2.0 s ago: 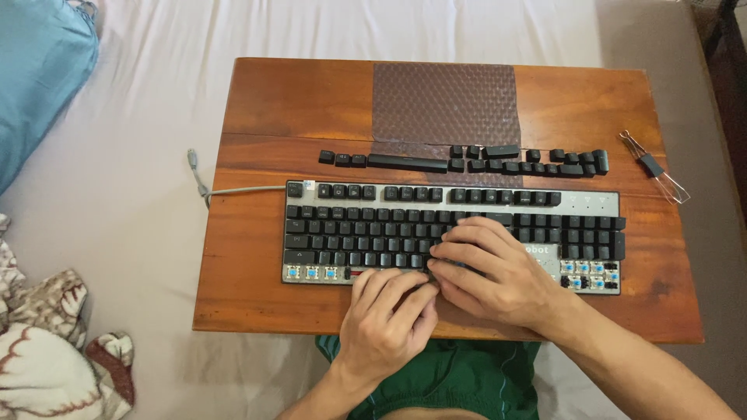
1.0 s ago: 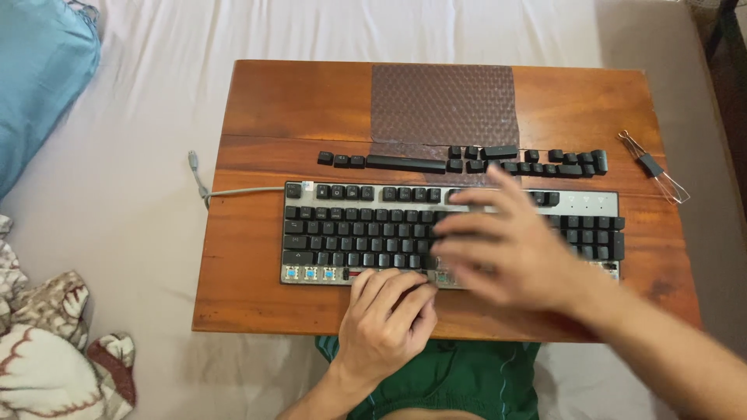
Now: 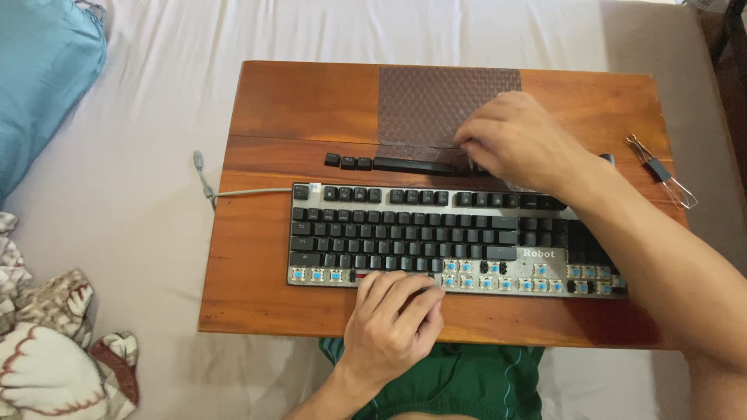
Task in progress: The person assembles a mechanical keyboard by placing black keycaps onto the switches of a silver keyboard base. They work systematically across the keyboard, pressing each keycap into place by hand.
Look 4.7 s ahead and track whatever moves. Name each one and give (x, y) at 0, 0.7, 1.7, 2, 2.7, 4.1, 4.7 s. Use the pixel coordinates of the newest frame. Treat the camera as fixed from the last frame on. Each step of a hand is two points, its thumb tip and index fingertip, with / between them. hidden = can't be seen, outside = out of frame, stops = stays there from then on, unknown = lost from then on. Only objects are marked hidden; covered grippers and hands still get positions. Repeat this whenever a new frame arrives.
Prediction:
small black keycap: (463, 154) (457, 262) (454, 265) (454, 265) (454, 265) (454, 265) hidden
small black keycap: (481, 154) (481, 154) (481, 154) (479, 155) (496, 217) (472, 264) (472, 264)
long black Shift keycap: (509, 154) (509, 154) (509, 154) (509, 154) (509, 154) (509, 154) (522, 167)
left hand: (433, 294)/(438, 294) (439, 291)/(441, 289) (469, 300)/(474, 292) (464, 304)/(470, 294) (464, 303)/(468, 293) (507, 312)/(514, 318) (495, 307)/(492, 295)
right hand: (463, 145)/(462, 142) (459, 278)/(456, 268) (498, 204)/(493, 200) (481, 154)/(480, 155) (499, 222)/(499, 213) (540, 154)/(534, 144) (548, 177)/(540, 170)

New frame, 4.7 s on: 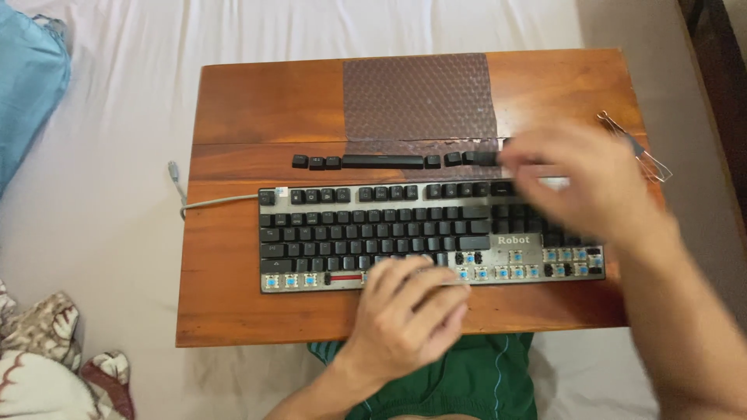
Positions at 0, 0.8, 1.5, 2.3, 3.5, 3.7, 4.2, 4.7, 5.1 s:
long black Shift keycap: (482, 157) (499, 246) (499, 246) (499, 246) hidden hidden hidden hidden hidden
black arrow keycap: (510, 143) (510, 143) (510, 143) (504, 145) (525, 255) (523, 255) (522, 256) hidden hidden
left hand: (466, 302)/(462, 290) (465, 262)/(466, 259) (474, 269)/(463, 267) (488, 280)/(493, 275) (515, 276)/(517, 260) (515, 274)/(514, 260) (514, 274)/(515, 258) (524, 278)/(542, 261) (519, 274)/(538, 259)
right hand: (514, 164)/(505, 158) (493, 267)/(489, 257) (492, 261)/(485, 254) (520, 136)/(503, 143) (535, 268)/(533, 260) (535, 267)/(531, 259) (532, 272)/(522, 256) (570, 146)/(570, 156) (534, 140)/(525, 148)

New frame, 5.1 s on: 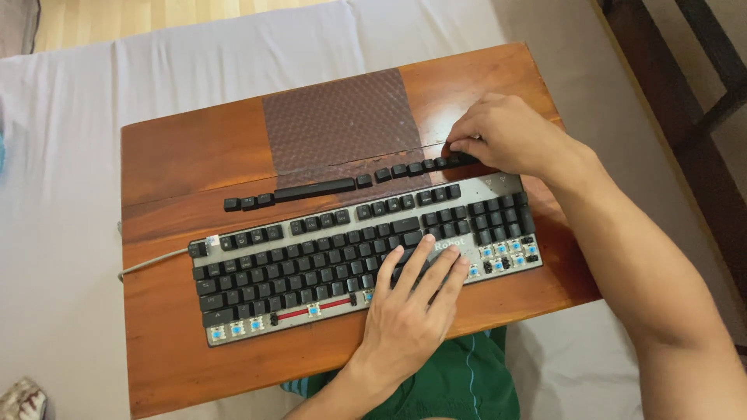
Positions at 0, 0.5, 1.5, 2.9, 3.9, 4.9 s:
black number keycap: (452, 147) (441, 150) (491, 257) stops
black number keycap: (470, 145) (470, 145) (470, 145) (470, 145) (509, 163) (511, 245)
left hand: (451, 280)/(464, 262) (465, 299)/(471, 257) (473, 282)/(483, 232) (456, 287)/(468, 216) stops
right hand: (454, 144)/(449, 152) (444, 144)/(441, 147) (508, 262)/(499, 256) (487, 144)/(490, 147) (522, 157)/(507, 158) (515, 257)/(508, 252)

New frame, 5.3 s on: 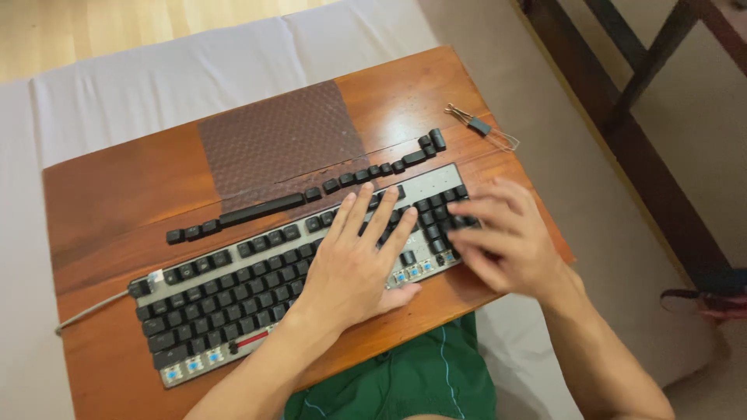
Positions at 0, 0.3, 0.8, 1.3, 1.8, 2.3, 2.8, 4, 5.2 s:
black number keycap: (425, 141) (425, 141) (418, 141) (413, 143) (471, 226) (465, 235) stops
tall black Enter keycap: (438, 139) (438, 139) (438, 139) (438, 139) (438, 139) (438, 139) (438, 139) (487, 170) (485, 233)
left hand: (415, 286)/(413, 212) (416, 287)/(412, 213) (417, 288)/(412, 213) (416, 289)/(412, 213) (418, 286)/(412, 211) (418, 286)/(413, 212) (419, 287)/(412, 211) (418, 288)/(413, 211) (474, 224)/(465, 183)
right hand: (459, 239)/(454, 238) (443, 135)/(438, 134) (425, 137)/(420, 139) (422, 129)/(420, 135) (483, 231)/(475, 215) (486, 235)/(475, 237) (479, 243)/(464, 237) (485, 186)/(487, 159) (487, 245)/(488, 251)

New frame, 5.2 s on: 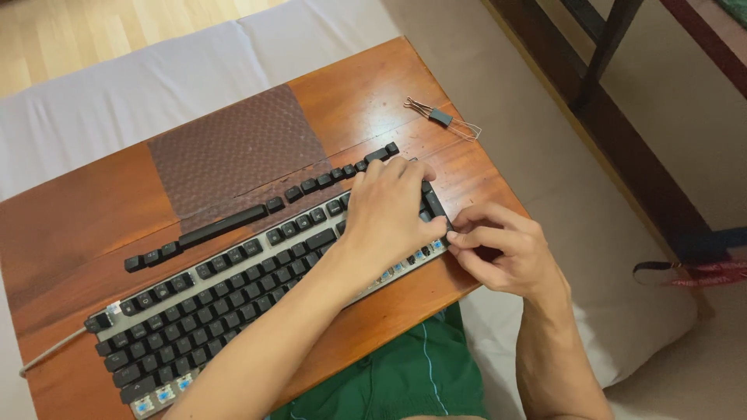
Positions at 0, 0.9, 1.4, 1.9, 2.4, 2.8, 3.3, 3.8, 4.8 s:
small black keycap: (392, 148) (391, 150) (424, 156) (437, 245) stops
wide black zero keycap: (376, 156) (376, 156) (376, 156) (376, 156) (376, 156) (376, 156) (375, 158) (405, 185) (418, 254)
left hand: (441, 220)/(428, 179) (414, 260)/(428, 250) (407, 257)/(424, 254) (411, 258)/(423, 258) (418, 258)/(415, 258) (416, 259)/(410, 261) (412, 260)/(407, 267) (403, 257)/(386, 262) (407, 256)/(405, 264)
right hand: (454, 241)/(455, 246) (395, 149)/(389, 142) (429, 156)/(422, 150) (452, 249)/(444, 247) (441, 251)/(442, 246) (442, 251)/(442, 247) (387, 160)/(377, 146) (416, 183)/(421, 186) (427, 257)/(418, 257)

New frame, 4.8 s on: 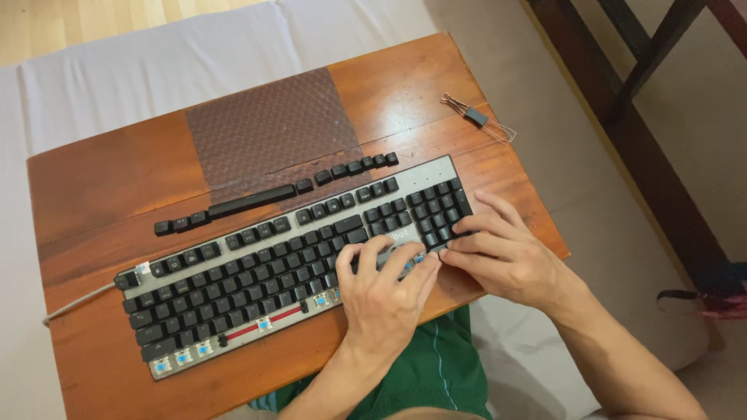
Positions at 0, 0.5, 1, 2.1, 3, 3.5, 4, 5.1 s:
black arrow keycap: (391, 159) (391, 159) (394, 155) (415, 259) stops
black arrow keycap: (379, 160) (379, 160) (379, 160) (379, 160) (379, 162) (405, 190) (403, 265) (401, 268)
left hand: (434, 250)/(431, 258) (403, 264)/(410, 265) (403, 262)/(403, 266) (401, 273)/(413, 264) (398, 266)/(400, 258) (401, 267)/(387, 252) (400, 268)/(387, 256) (361, 290)/(352, 265)
right hand: (454, 254)/(444, 253) (419, 156)/(417, 146) (399, 160)/(398, 152) (421, 260)/(417, 256) (382, 170)/(378, 149) (403, 199)/(408, 185) (408, 273)/(406, 263) (403, 251)/(397, 239)

